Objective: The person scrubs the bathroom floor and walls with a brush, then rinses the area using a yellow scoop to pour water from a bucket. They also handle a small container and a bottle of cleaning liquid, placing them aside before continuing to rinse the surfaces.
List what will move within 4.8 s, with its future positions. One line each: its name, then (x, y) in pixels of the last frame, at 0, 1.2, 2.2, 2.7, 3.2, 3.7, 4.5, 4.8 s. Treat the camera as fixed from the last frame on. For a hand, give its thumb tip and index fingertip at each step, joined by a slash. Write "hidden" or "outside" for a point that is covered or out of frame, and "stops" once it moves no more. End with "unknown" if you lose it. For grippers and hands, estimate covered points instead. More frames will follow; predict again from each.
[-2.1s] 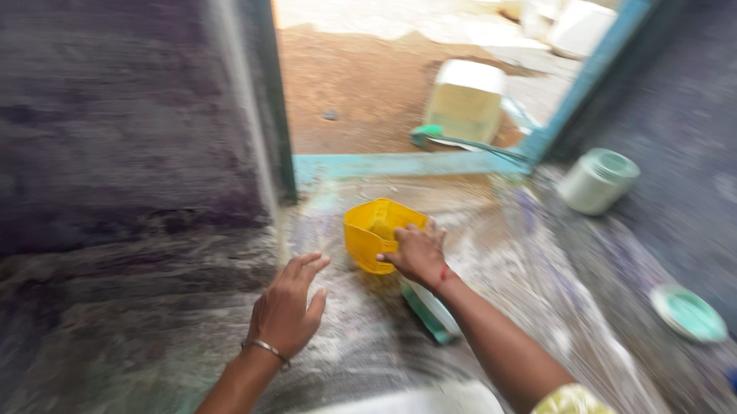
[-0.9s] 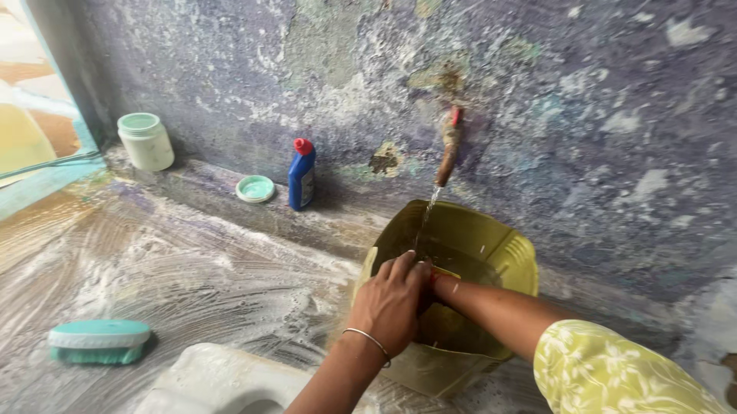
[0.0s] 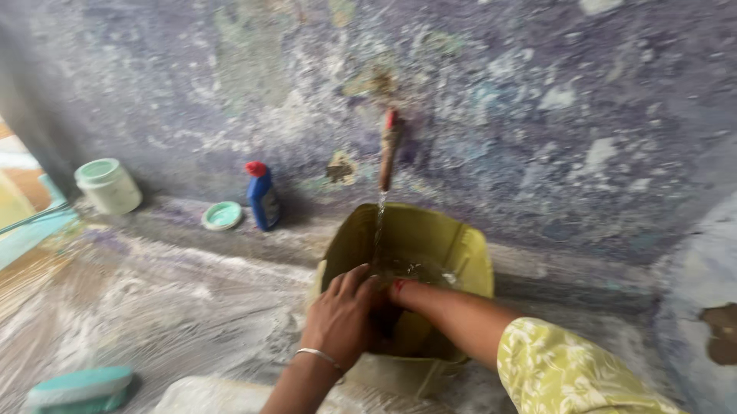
yellow plastic scoop: hidden (599, 136) (413, 316) (401, 334) (369, 227) (324, 124) (404, 337) (396, 313)
left hand: (370, 320)/(374, 274) (531, 213)/(522, 205) (362, 289)/(374, 267) (348, 266)/(352, 229) (333, 219)/(339, 212) (367, 171)/(357, 150) (325, 287)/(321, 290) (321, 277)/(320, 279)
right hand: (378, 338)/(385, 316) (671, 124)/(646, 121) (400, 316)/(400, 294) (378, 341)/(376, 327) (396, 202)/(377, 197) (373, 87)/(362, 97) (384, 330)/(392, 315) (374, 328)/(377, 318)

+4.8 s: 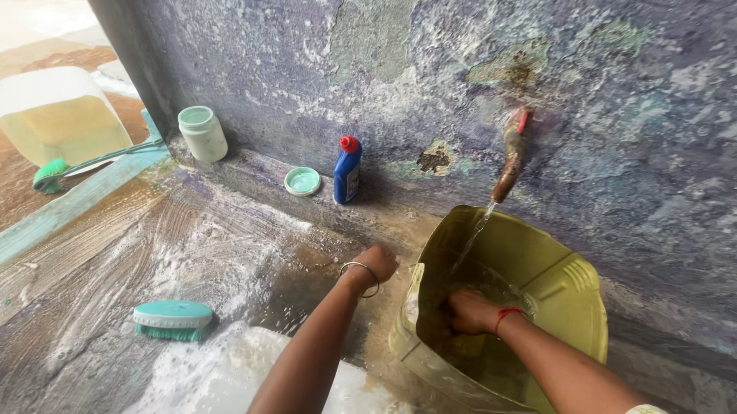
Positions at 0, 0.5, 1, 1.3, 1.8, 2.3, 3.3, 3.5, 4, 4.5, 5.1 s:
yellow plastic scoop: (483, 328) (495, 277) (379, 254) (282, 249) (295, 264) (215, 209) (426, 149) (487, 216) (474, 301) (475, 299) (478, 296)
teal scrub brush: (173, 320) (173, 320) (173, 320) (173, 320) (170, 310) (187, 284) (331, 236) (411, 199) (416, 199) (381, 276) (381, 276)
round white jar lid with green inside: (303, 181) (303, 181) (303, 181) (303, 181) (303, 181) (303, 181) (303, 181) (303, 181) (303, 181) (303, 181) (343, 196)
left hand: (396, 262)/(392, 263) (409, 224)/(408, 215) (346, 223)/(346, 212) (295, 201)/(293, 190) (199, 324)/(193, 300) (180, 290)/(184, 294) (330, 233)/(323, 219) (404, 205)/(408, 193) (418, 223)/(422, 212) (309, 195)/(296, 177) (338, 219)/(332, 211)
right hand: (447, 330)/(451, 319) (513, 296)/(511, 263) (397, 216)/(384, 191) (320, 225)/(313, 197) (333, 269)/(329, 249) (224, 254)/(228, 251) (460, 174)/(467, 154) (524, 266)/(528, 254) (493, 318)/(489, 312) (446, 304)/(444, 297) (484, 257)/(498, 246)

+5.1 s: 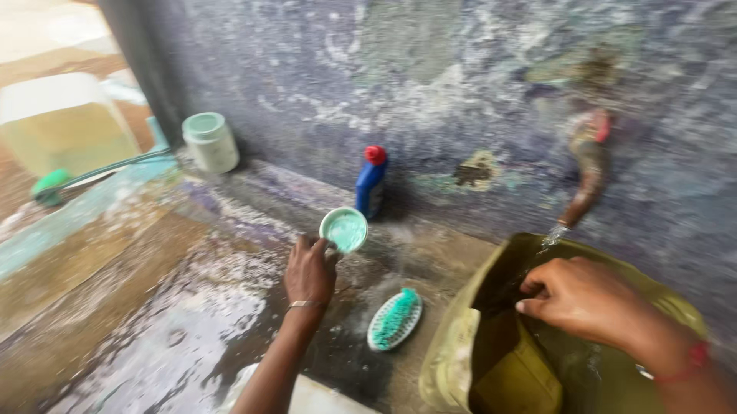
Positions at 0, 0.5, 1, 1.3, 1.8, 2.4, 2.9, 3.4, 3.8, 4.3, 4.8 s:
yellow plastic scoop: (514, 370) (501, 343) stops
round white jar lid with green inside: (343, 230) (451, 246) (351, 108) (372, 104) (372, 105) (287, 235) (241, 283) (236, 292) (242, 290) (278, 289) (285, 309)
white plastic jar: (210, 144) (210, 144) (210, 144) (210, 144) (188, 161) (242, 297) (238, 304) (231, 306) (236, 307) (229, 308) (240, 323)
left hand: (338, 256)/(331, 247) (424, 280)/(421, 260) (260, 197)/(237, 175) (189, 171)/(185, 141) (188, 175)/(185, 164) (234, 313)/(227, 292) (204, 327)/(161, 295) (184, 324)/(162, 307) (199, 319)/(199, 312) (185, 286)/(205, 276) (210, 289)/(245, 292)
right hand: (512, 310)/(526, 293) (508, 245)/(489, 231) (353, 78)/(354, 86) (363, 70)/(364, 73) (360, 71)/(360, 80) (297, 207)/(280, 214) (233, 311)/(222, 282) (214, 314)/(216, 273) (229, 324)/(223, 281) (228, 301)/(240, 259) (222, 340)/(235, 286)

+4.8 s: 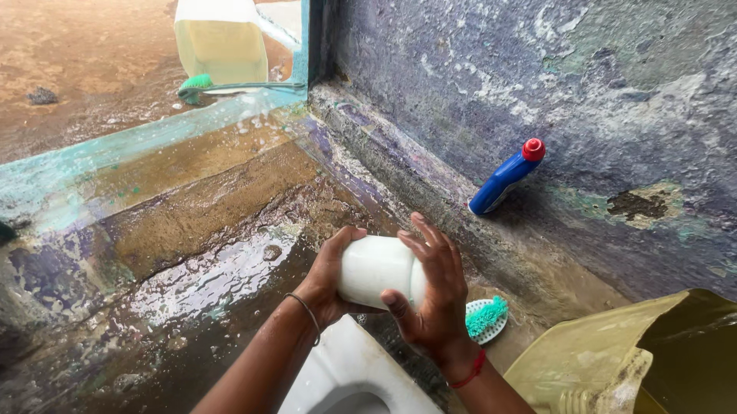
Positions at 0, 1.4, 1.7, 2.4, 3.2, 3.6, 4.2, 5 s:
round white jar lid with green inside: (419, 276) (453, 154) (463, 139) (463, 142) (462, 153) (640, 258) outside outside
white plastic jar: (380, 273) (438, 167) (450, 156) (453, 159) (465, 160) (654, 272) outside outside
blue cleaner bottle with red cap: (506, 178) (506, 178) (506, 178) (550, 228) outside outside outside outside
left hand: (360, 227)/(378, 242) (321, 222)/(306, 211) (352, 213)/(345, 201) (449, 250)/(440, 227) (481, 183)/(468, 127) (654, 326)/(687, 225) outside outside
right hand: (389, 287)/(405, 237) (431, 185)/(442, 137) (465, 165)/(474, 119) (530, 222)/(519, 188) outside outside outside outside

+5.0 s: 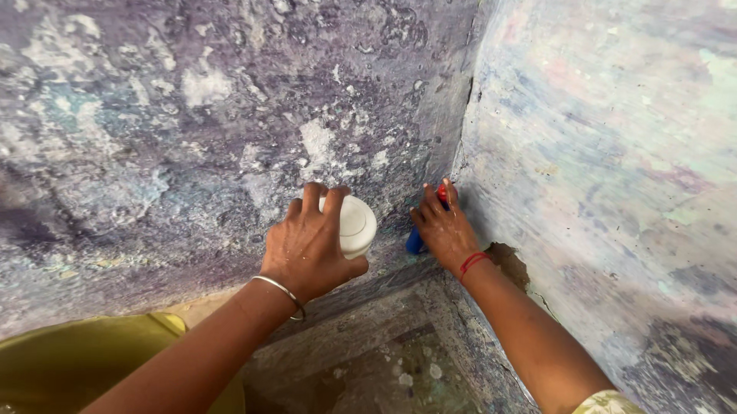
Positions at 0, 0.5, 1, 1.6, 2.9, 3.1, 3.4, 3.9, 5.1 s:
round white jar lid with green inside: (348, 223) (298, 226) (123, 411) (181, 405) (393, 235) (388, 245) stops
white plastic jar: (348, 232) (304, 241) outside (178, 413) (389, 250) (384, 258) stops
blue cleaner bottle with red cap: (427, 221) (416, 230) (416, 230) (416, 230) (416, 230) (416, 230) (416, 230) (416, 230) hidden
left hand: (357, 264)/(342, 188) (316, 271)/(277, 193) outside/(135, 387) outside/(172, 378) (306, 303)/(313, 298) (230, 323)/(239, 318) outside outside outside
right hand: (429, 226)/(415, 208) (403, 253)/(372, 220) (246, 354)/(219, 311) (231, 374)/(222, 322) (386, 275)/(420, 249) (345, 286)/(366, 251) outside outside outside

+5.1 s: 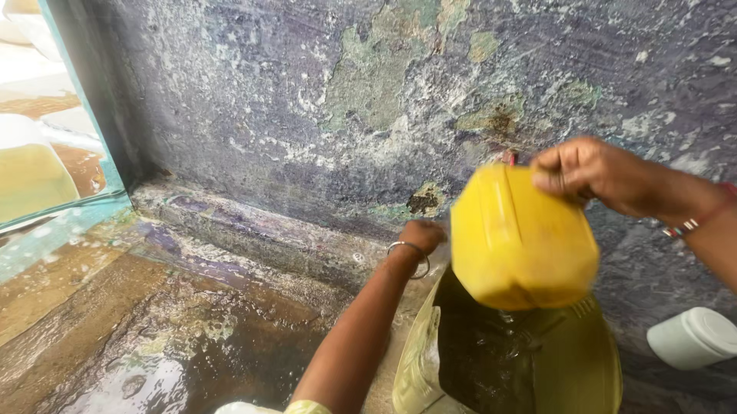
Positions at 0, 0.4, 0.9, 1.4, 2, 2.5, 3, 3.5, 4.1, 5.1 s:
yellow plastic scoop: (523, 237) (441, 181) (399, 249) (349, 137) (500, 345) (490, 399) (488, 325) (386, 269) (207, 353) outside
left hand: (446, 225)/(440, 229) (399, 180)/(408, 181) (351, 225)/(355, 226) (299, 177)/(300, 196) (372, 261)/(378, 245) (360, 275)/(364, 260) (373, 274)/(375, 259) (274, 266)/(272, 257) (91, 347)/(98, 342) outside
right hand: (533, 184)/(530, 196) (467, 153)/(463, 159) (397, 189)/(401, 201) (395, 104)/(375, 121) (515, 356)/(508, 328) (463, 393)/(448, 373) (515, 343)/(507, 325) (405, 269)/(356, 236) (212, 376)/(154, 362) outside

